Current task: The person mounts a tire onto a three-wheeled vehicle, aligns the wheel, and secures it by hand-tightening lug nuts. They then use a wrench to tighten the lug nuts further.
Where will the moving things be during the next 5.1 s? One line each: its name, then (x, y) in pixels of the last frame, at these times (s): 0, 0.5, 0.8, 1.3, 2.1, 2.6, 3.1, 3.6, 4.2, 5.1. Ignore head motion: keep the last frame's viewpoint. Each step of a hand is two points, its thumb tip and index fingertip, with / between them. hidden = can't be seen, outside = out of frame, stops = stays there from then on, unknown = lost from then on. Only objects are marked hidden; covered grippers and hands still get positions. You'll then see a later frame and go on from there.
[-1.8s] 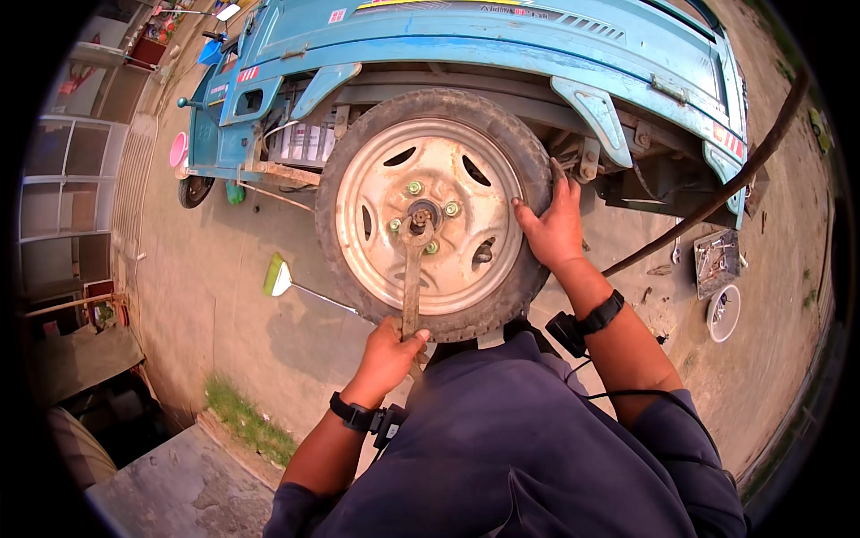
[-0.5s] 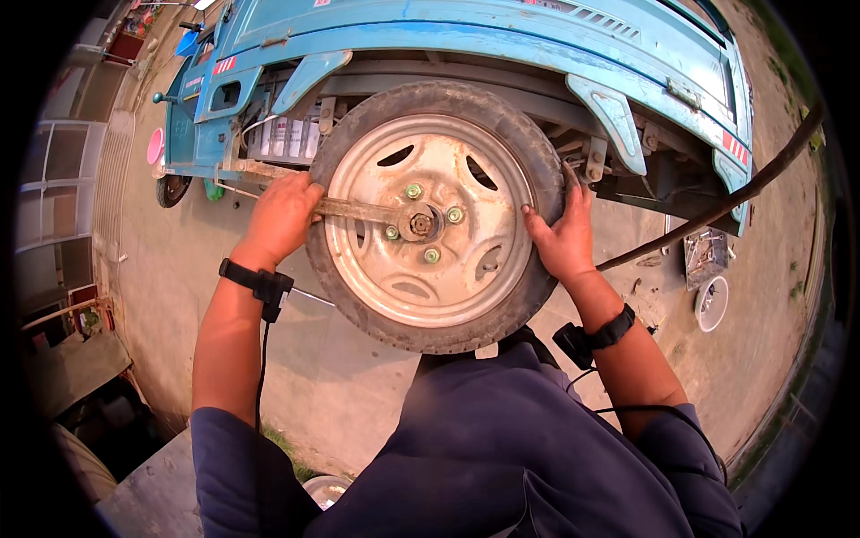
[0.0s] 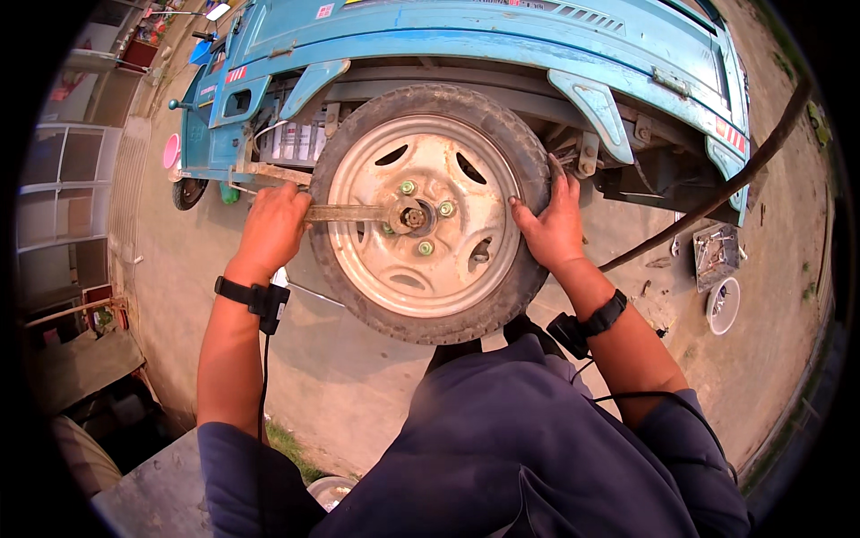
large open-end wrench: (341, 213) (337, 216) (337, 216) (316, 231) (439, 297) (419, 295) (349, 241) (307, 210) (419, 295) (364, 270)
left hand: (304, 224)/(305, 209) (301, 230)/(301, 212) (299, 231)/(298, 215) (307, 266)/(297, 252) (465, 322)/(466, 318) (435, 324)/(429, 318) (320, 258)/(322, 241) (281, 226)/(279, 211) (438, 328)/(434, 329) (358, 301)/(346, 286)

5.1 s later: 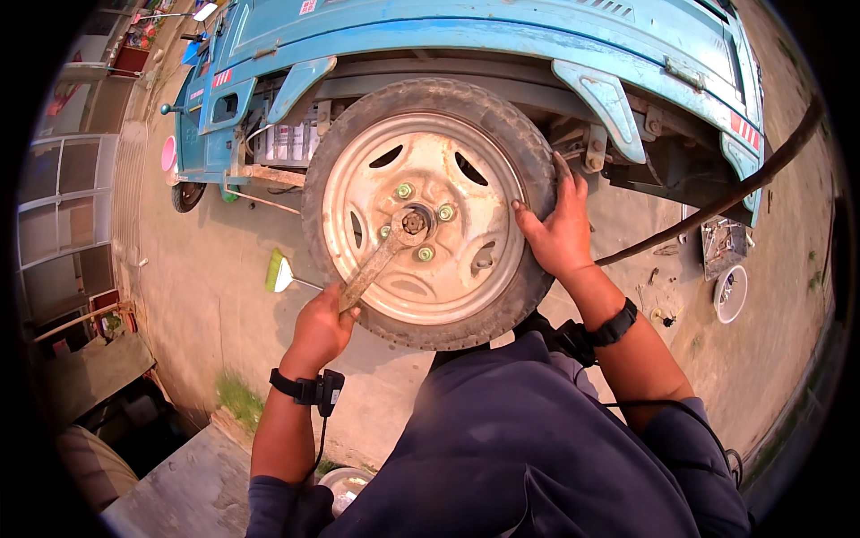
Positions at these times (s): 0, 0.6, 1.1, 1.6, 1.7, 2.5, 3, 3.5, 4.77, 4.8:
large open-end wrench: (363, 277) (348, 245) (387, 302) (410, 299) (410, 298) (359, 271) (331, 251) (393, 300) (365, 271) (367, 270)
left hand: (359, 309)/(346, 294) (322, 271)/(317, 255) (392, 340)/(382, 335) (426, 329)/(415, 327) (426, 329)/(414, 327) (344, 300)/(337, 281) (306, 275)/(302, 265) (403, 329)/(381, 329) (348, 298)/(344, 282) (350, 298)/(345, 282)

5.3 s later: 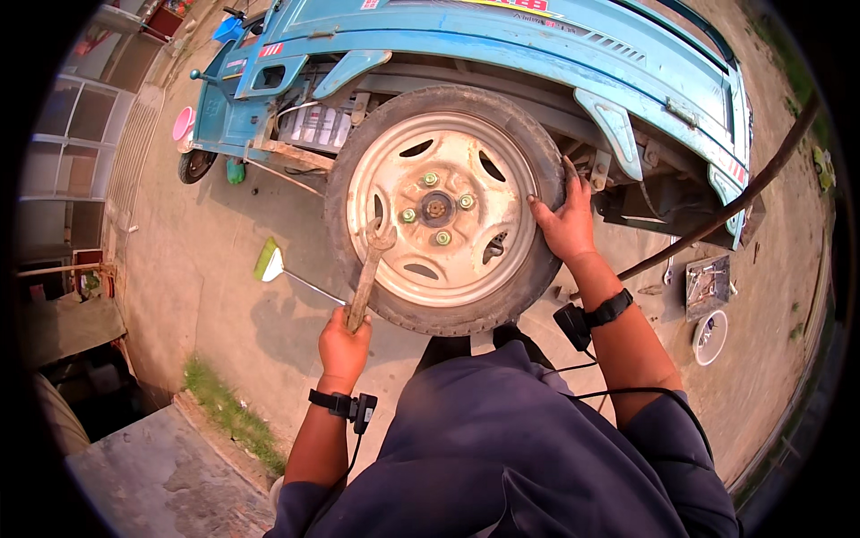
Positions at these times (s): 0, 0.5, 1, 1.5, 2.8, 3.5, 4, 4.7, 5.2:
large open-end wrench: (363, 292) (347, 266) (329, 281) (325, 346) (338, 426) (333, 404) (349, 372) (368, 342) (395, 451)
wheel with cream rim and black tire: (442, 211) (439, 211) (437, 212) (438, 216) (376, 263) (421, 231) (421, 240) (439, 212) (441, 212)
left hand: (367, 319)/(354, 310) (358, 295)/(346, 286) (343, 312)/(334, 307) (345, 371)/(339, 368) (356, 440)/(354, 439) (353, 422)/(350, 420) (363, 400)/(353, 393) (378, 374)/(365, 366) (413, 470)/(406, 471)
right hand: (531, 202)/(566, 159) (533, 217)/(565, 195) (542, 201)/(571, 180) (542, 157)/(566, 144) (364, 214)/(389, 156) (585, 253)/(546, 237) (546, 235)/(557, 190) (554, 196)/(581, 189) (559, 167)/(602, 139)

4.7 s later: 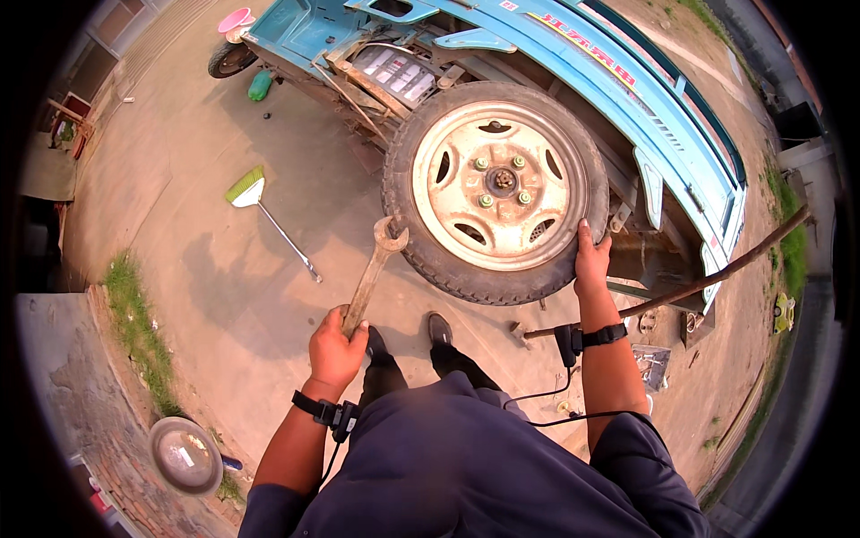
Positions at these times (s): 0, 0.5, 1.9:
large open-end wrench: (365, 286) (320, 429) hidden
wheel with cream rim and black tire: (497, 188) (498, 190) (281, 110)
left hand: (363, 325)/(351, 312) (335, 455)/(325, 454) (179, 344)/(183, 348)
right hand: (583, 223)/(598, 230) (599, 200)/(634, 195) (213, 175)/(223, 160)

